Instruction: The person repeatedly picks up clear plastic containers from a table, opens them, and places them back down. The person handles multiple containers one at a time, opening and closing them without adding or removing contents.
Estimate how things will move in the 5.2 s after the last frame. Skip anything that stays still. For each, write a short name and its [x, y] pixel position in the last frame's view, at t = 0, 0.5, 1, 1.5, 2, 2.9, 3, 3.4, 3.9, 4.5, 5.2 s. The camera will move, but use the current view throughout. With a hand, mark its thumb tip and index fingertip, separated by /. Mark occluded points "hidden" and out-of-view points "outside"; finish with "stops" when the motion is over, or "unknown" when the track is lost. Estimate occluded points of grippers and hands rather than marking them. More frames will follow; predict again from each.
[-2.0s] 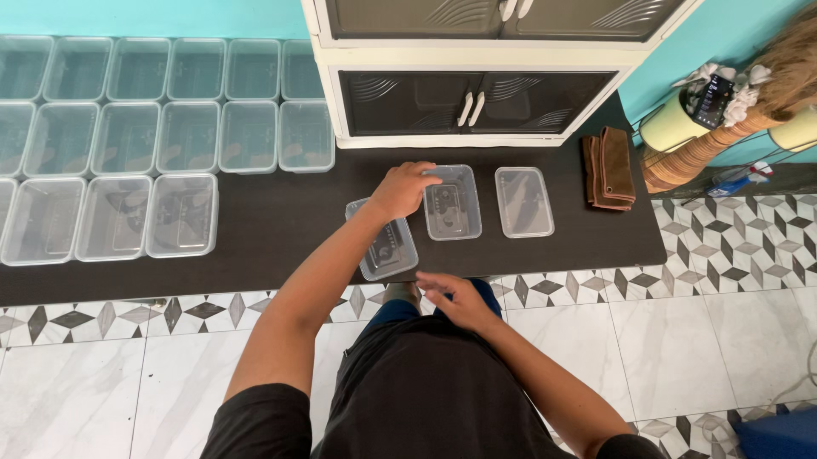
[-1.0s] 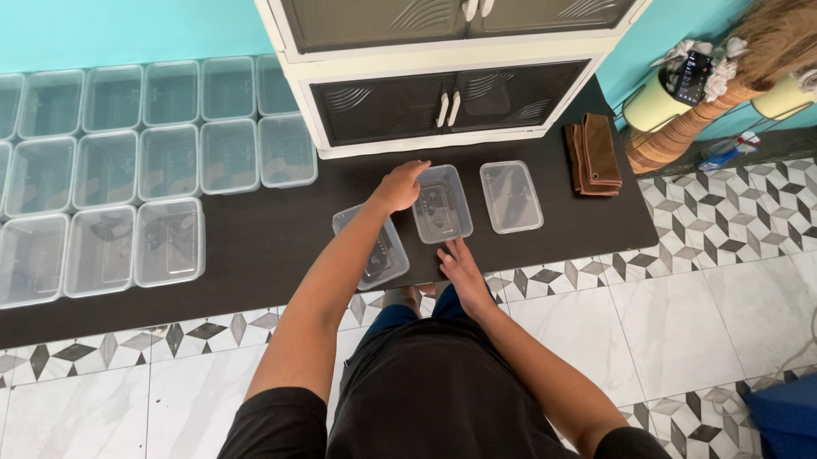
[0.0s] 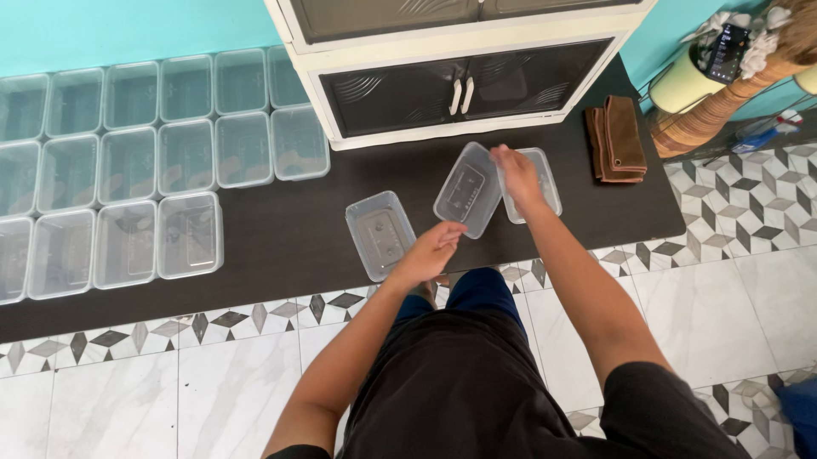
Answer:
clear plastic container: [470, 190] [448, 194] [450, 192] [446, 193] [446, 193] [443, 195] [444, 196] [459, 189] [453, 196] stops
left hand: [451, 246]/[464, 230] [460, 247]/[470, 230] [459, 250]/[468, 232] [415, 250]/[424, 235] [361, 230]/[363, 215] [357, 243]/[359, 230] [358, 244]/[359, 230] [360, 244]/[360, 230] [362, 251]/[362, 235] [363, 251]/[363, 237] [362, 212]/[362, 194]
right hand: [503, 148]/[492, 152] [441, 135]/[438, 152] [447, 136]/[443, 154] [490, 150]/[471, 154] [455, 258]/[453, 235] [459, 243]/[465, 222] [460, 243]/[467, 222] [465, 241]/[471, 221] [469, 240]/[471, 226] [466, 240]/[469, 222] [430, 286]/[417, 273]

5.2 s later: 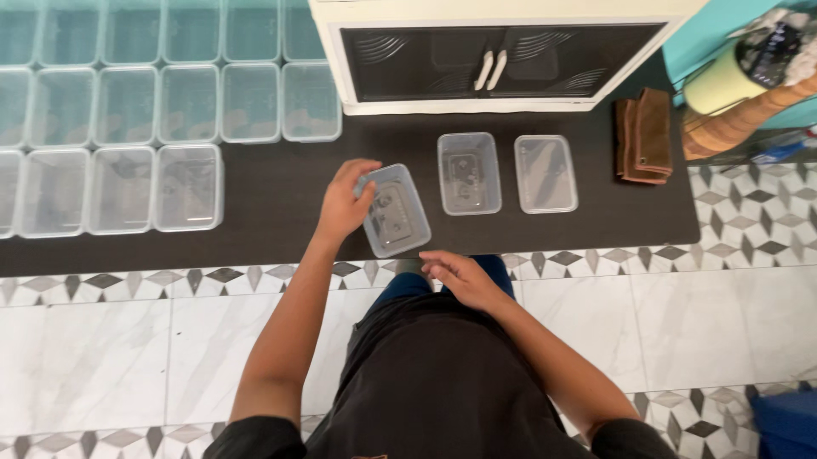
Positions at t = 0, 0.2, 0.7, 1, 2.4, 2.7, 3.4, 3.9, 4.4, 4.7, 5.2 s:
clear plastic container: [394, 210] [394, 210] [394, 210] [394, 212] [474, 164] [473, 169] [471, 173] [467, 173] stops
left hand: [371, 184]/[374, 164] [381, 174]/[382, 153] [349, 208]/[342, 191] [368, 245]/[364, 224] [443, 199]/[441, 176] [441, 202]/[438, 179] [441, 205]/[439, 184] [440, 208]/[436, 182] [436, 207]/[430, 185] [431, 212]/[426, 192] [441, 218]/[434, 195]
right hand: [433, 268]/[422, 252] [423, 279]/[416, 248] [428, 264]/[435, 230] [429, 262]/[436, 226] [524, 208]/[511, 189] [517, 204]/[505, 191] [492, 216]/[504, 195] [490, 216]/[500, 196] [476, 212]/[486, 190] [461, 198]/[465, 184] [458, 196]/[465, 186]

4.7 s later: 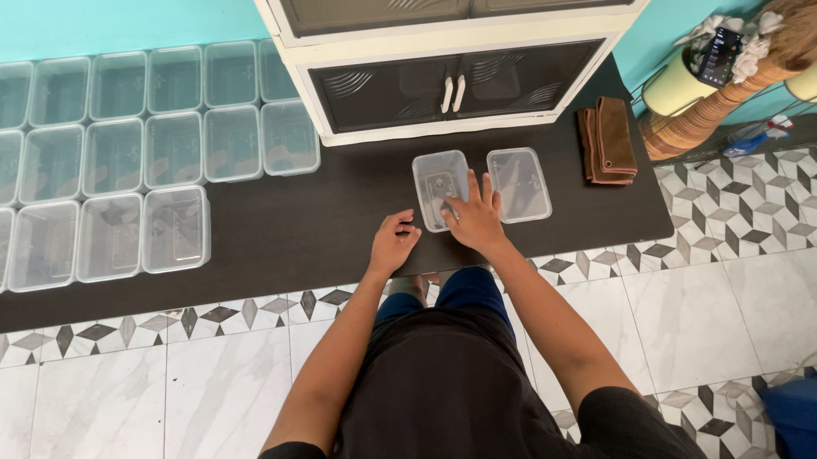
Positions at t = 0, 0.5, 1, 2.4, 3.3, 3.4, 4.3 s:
left hand: [418, 231]/[411, 212] [428, 235]/[419, 215] [430, 236]/[422, 217] [392, 251]/[384, 228] [364, 267]/[345, 239] [366, 268]/[346, 241] [236, 246]/[199, 227]
right hand: [444, 214]/[447, 202] [442, 213]/[448, 204] [478, 216]/[487, 196] [426, 266]/[441, 223] [372, 269]/[371, 233] stops

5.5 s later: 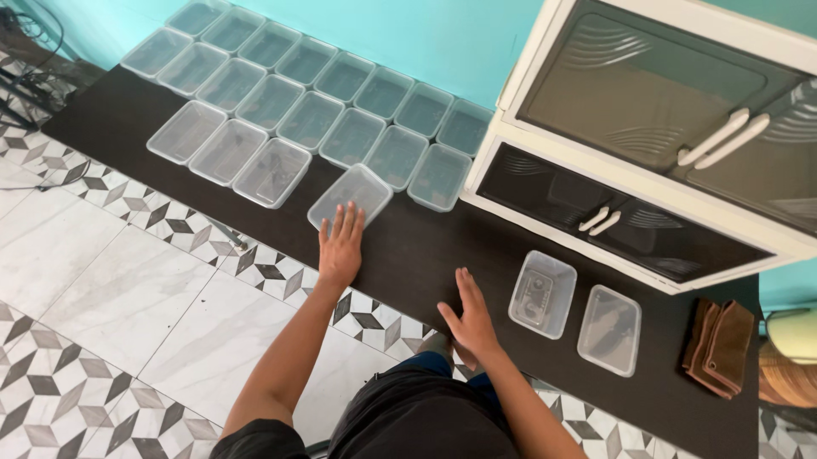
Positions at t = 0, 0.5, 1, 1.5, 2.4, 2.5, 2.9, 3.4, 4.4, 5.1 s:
clear plastic container with lid: [350, 200] [424, 238] [467, 268] [506, 349] [522, 395] [521, 397] [522, 397] [520, 398] [526, 397] [518, 354]
left hand: [350, 238]/[359, 209] [411, 276]/[427, 251] [462, 302]/[463, 268] [487, 273]/[516, 283] [505, 315]/[525, 326] [504, 314]/[524, 328] [508, 316]/[522, 330] [508, 319]/[517, 333] [502, 317]/[519, 336] [479, 286]/[503, 295]
right hand: [440, 304]/[459, 271] [482, 246]/[473, 237] [499, 265]/[491, 255] [541, 315]/[524, 305] [488, 305]/[507, 314] [481, 305]/[498, 314] [476, 311]/[492, 323] [477, 315]/[494, 327] [523, 363]/[531, 368] [546, 342]/[552, 320]

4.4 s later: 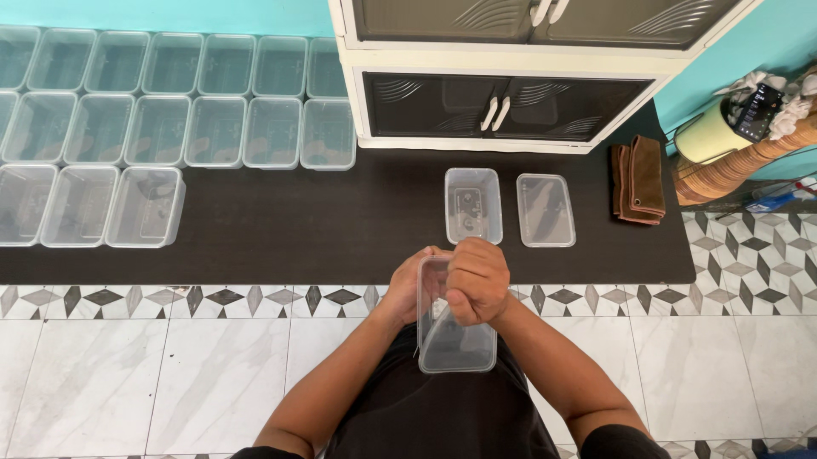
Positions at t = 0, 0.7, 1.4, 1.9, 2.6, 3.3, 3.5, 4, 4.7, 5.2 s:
clear plastic container with lid: [457, 315] [446, 278] [469, 301] [470, 316] [475, 333] [475, 336] [476, 335] [478, 336] [472, 332] [446, 291]
left hand: [427, 249]/[450, 259] [395, 231]/[419, 229] [416, 243]/[451, 244] [426, 261]/[450, 281] [441, 280]/[449, 279] [442, 281]/[451, 288] [441, 283]/[449, 289] [443, 283]/[452, 288] [435, 277]/[448, 278] [391, 253]/[418, 259]
right hand: [441, 287]/[454, 286] [471, 254]/[471, 231] [481, 270]/[467, 269] [474, 285]/[474, 280] [400, 297]/[425, 290] [406, 290]/[426, 296] [410, 290]/[427, 297] [416, 288]/[432, 295] [422, 296]/[434, 288] [490, 272]/[508, 236]

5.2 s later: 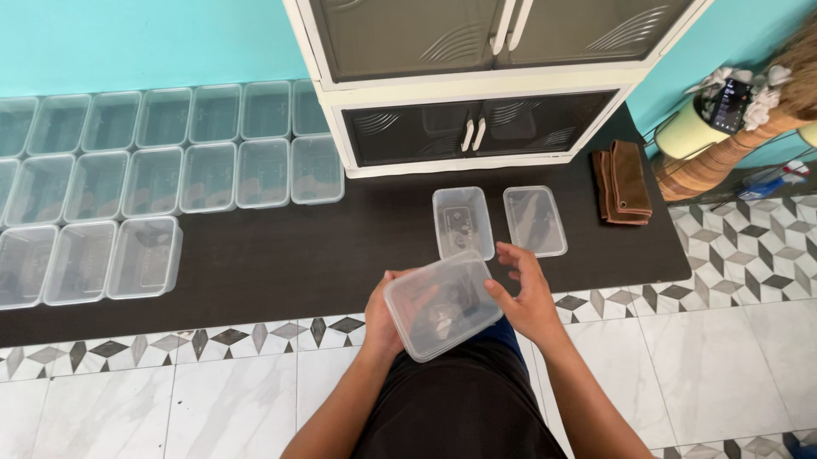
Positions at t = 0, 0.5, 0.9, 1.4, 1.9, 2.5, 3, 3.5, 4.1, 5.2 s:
clear plastic container with lid: [444, 305] [458, 296] [459, 321] [468, 323] [466, 334] [467, 336] [466, 336] [464, 337] [466, 337] [449, 295]
left hand: [388, 272]/[414, 275] [415, 286]/[425, 263] [414, 272]/[437, 265] [417, 268]/[446, 269] [425, 274]/[444, 269] [432, 271]/[446, 266] [432, 272]/[447, 270] [426, 270]/[445, 272] [430, 273]/[444, 272] [376, 265]/[401, 263]
right hand: [485, 282]/[499, 245] [497, 274]/[492, 265] [480, 270]/[471, 268] [469, 267]/[472, 248] [398, 280]/[428, 277] [392, 275]/[423, 282] [397, 272]/[424, 283] [411, 270]/[436, 280] [399, 279]/[423, 277] [490, 292]/[479, 279]

